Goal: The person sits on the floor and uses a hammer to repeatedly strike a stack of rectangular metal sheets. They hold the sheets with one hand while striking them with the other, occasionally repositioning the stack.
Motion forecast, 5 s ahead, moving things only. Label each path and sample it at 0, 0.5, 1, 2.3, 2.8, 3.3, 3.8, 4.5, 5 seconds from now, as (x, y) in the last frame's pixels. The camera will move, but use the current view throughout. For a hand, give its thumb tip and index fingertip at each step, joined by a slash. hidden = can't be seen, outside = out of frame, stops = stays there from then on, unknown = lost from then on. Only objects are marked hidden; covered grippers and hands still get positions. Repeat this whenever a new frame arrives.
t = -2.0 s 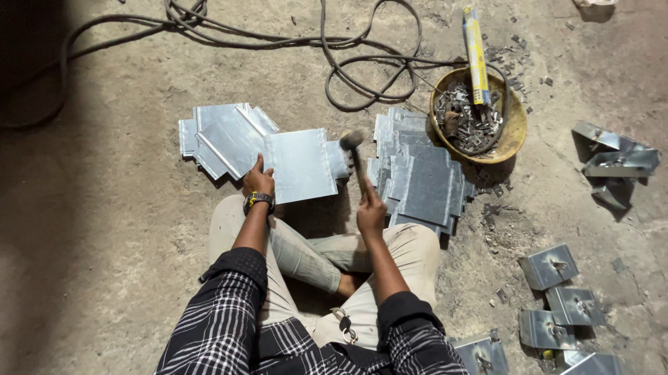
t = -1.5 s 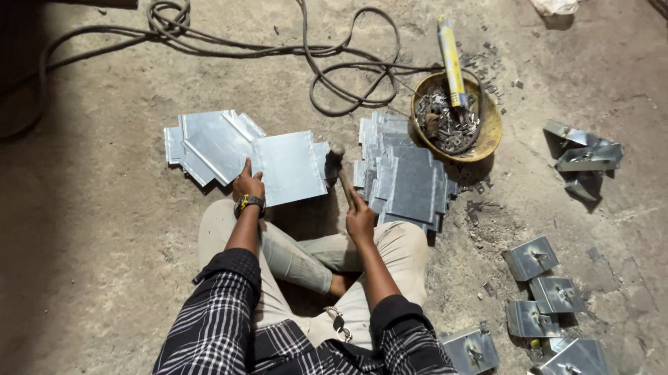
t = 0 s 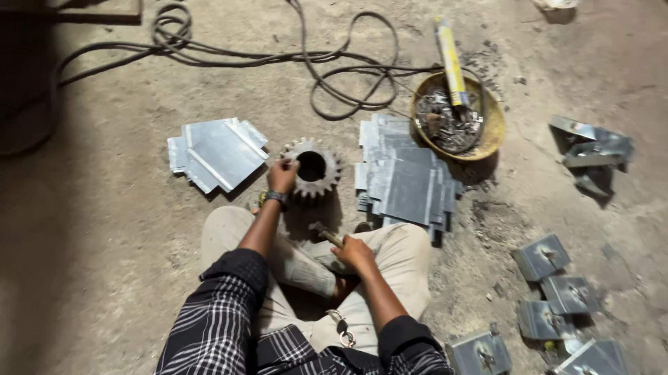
hammer with wooden handle: (329, 236) (326, 236) (329, 239) (371, 181) (526, 156) (366, 141) (379, 140) (406, 147) (515, 137)
notched metal sheet: (223, 153) (217, 149) (223, 156) (297, 182) (300, 192) (301, 196) (301, 192) stops
left hand: (298, 160)/(290, 159) (205, 164)/(209, 181) (205, 159)/(206, 183) (274, 182)/(258, 178) (279, 189)/(258, 185) stops
right hand: (332, 249)/(344, 246) (331, 248)/(343, 247) (333, 248)/(345, 246) (369, 219)/(376, 207) (437, 151)/(431, 140) (363, 172)/(359, 181) (354, 155)/(347, 161) (368, 162)/(359, 160) (438, 147)/(424, 148)

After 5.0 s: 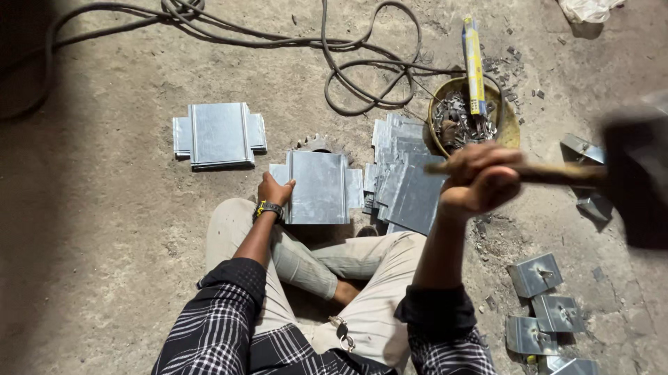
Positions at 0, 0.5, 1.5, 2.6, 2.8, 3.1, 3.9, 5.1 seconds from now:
hammer with wooden handle: (579, 175) (409, 138) (547, 229) (415, 143) (525, 216) (367, 167) (413, 146) (378, 158)
notched metal sheet: (317, 187) (318, 185) (319, 180) (317, 172) (316, 173) (317, 168) (315, 163) (313, 158)
left hand: (293, 181)/(270, 178) (296, 181)/(273, 178) (295, 173)/(272, 172) (295, 167)/(271, 164) (295, 163)/(271, 161) (294, 162)/(269, 157) (294, 156)/(270, 155) (292, 148)/(268, 146)
right hand: (492, 173)/(473, 171) (393, 173)/(390, 177) (474, 215)/(455, 193) (399, 179)/(389, 187) (457, 213)/(442, 189) (364, 187)/(360, 200) (395, 182)/(388, 194) (378, 187)/(372, 195)

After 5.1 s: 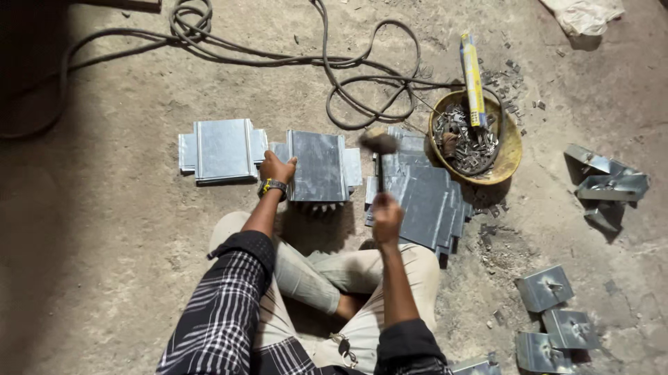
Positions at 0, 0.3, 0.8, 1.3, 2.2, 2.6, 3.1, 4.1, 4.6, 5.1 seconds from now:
hammer with wooden handle: (379, 165) (501, 225) (491, 188) (403, 165) (408, 201) (441, 190) (390, 183) (385, 188) (357, 198) (360, 194)
notched metal sheet: (316, 167) (317, 162) (315, 157) (313, 158) (313, 156) (315, 152) (313, 153) (314, 159) stops
right hand: (379, 194)/(374, 201) (433, 214)/(424, 201) (440, 207)/(425, 204) (390, 197)/(385, 208) (389, 210)/(384, 211) (413, 218)/(402, 218) (384, 212)/(379, 224) (379, 217)/(373, 224) (362, 217)/(362, 225) (364, 210)/(363, 220)

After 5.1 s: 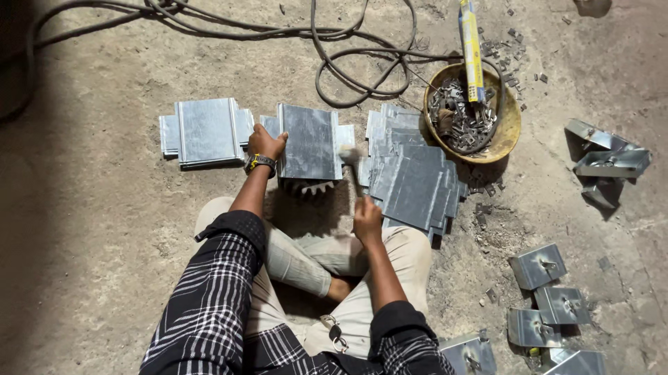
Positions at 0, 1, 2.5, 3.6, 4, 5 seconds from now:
hammer with wooden handle: (354, 174) (355, 168) (360, 165) (357, 147) (352, 144) (364, 154)
notched metal sheet: (309, 142) (310, 151) (309, 160) (310, 176) stops
left hand: (286, 136)/(262, 134) (290, 144)/(264, 141) (288, 151)/(262, 148) (288, 169)/(263, 166) stops
right hand: (358, 191)/(357, 201) (363, 192)/(360, 201) (363, 189)/(361, 196) (359, 172)/(354, 179) (357, 170)/(352, 181) (367, 190)/(362, 194)

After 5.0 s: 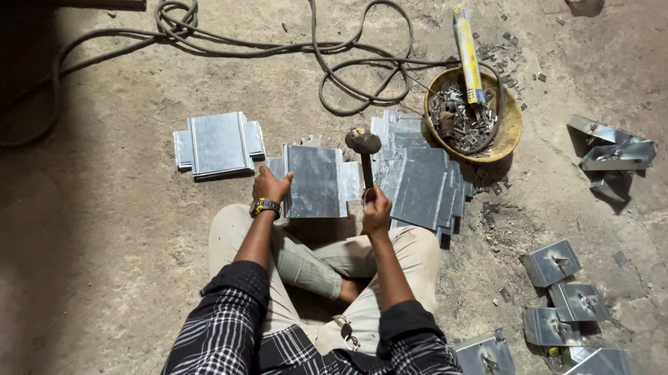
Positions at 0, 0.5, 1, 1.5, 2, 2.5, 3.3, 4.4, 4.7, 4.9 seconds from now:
hammer with wooden handle: (366, 162) (360, 175) (348, 175) (350, 175) (366, 163) (352, 168) (350, 178) (356, 175) (359, 181) (379, 182)
notched metal sheet: (314, 181) (315, 180) (312, 176) (303, 172) (299, 169) (299, 166) (297, 152) (298, 150) stops
left hand: (291, 175)/(267, 175) (291, 171)/(267, 170) (289, 168)/(264, 167) (281, 164)/(256, 164) (279, 161)/(251, 156) (279, 157)/(252, 155) (279, 144)/(254, 142) (279, 140)/(254, 139) (277, 140)/(252, 140) (270, 134)/(259, 137)
right hand: (370, 197)/(366, 201) (366, 196)/(363, 201) (361, 192)/(360, 199) (361, 193)/(360, 200) (373, 195)/(366, 198) (359, 185)/(358, 195) (360, 196)/(360, 202) (363, 202)/(361, 210) (365, 197)/(364, 206) (382, 193)/(380, 204)

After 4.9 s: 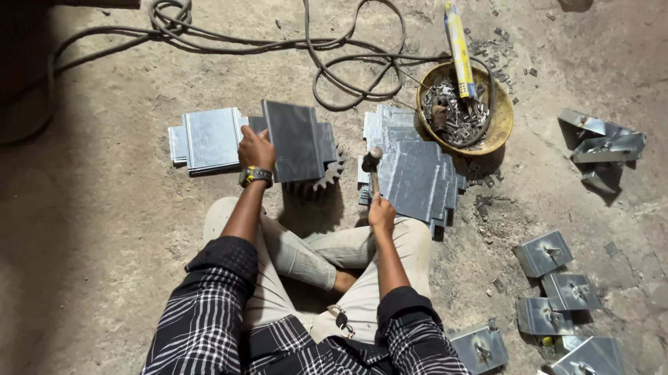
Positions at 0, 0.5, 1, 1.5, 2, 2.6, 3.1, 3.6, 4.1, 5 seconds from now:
hammer with wooden handle: (374, 175) (391, 173) (387, 173) (392, 170) (396, 171) (373, 160) (529, 133) (362, 133) (362, 148) (358, 143)
notched metal sheet: (293, 142) (305, 156) (304, 148) (277, 137) (294, 152) (315, 179) stops
left hand: (265, 130)/(253, 133) (289, 185)/(286, 180) (282, 174)/(293, 159) (281, 167)/(274, 166) (312, 165)/(310, 155) (288, 174)/(267, 166) (289, 181)/(266, 171) (289, 179)/(267, 172) stops
right hand: (376, 186)/(375, 197) (391, 185)/(381, 202) (388, 186)/(378, 203) (390, 183)/(381, 201) (391, 186)/(383, 203) (370, 185)/(370, 192) (455, 155)/(439, 148) (370, 156)/(369, 178) (359, 162)/(359, 175) (366, 170)/(365, 177)

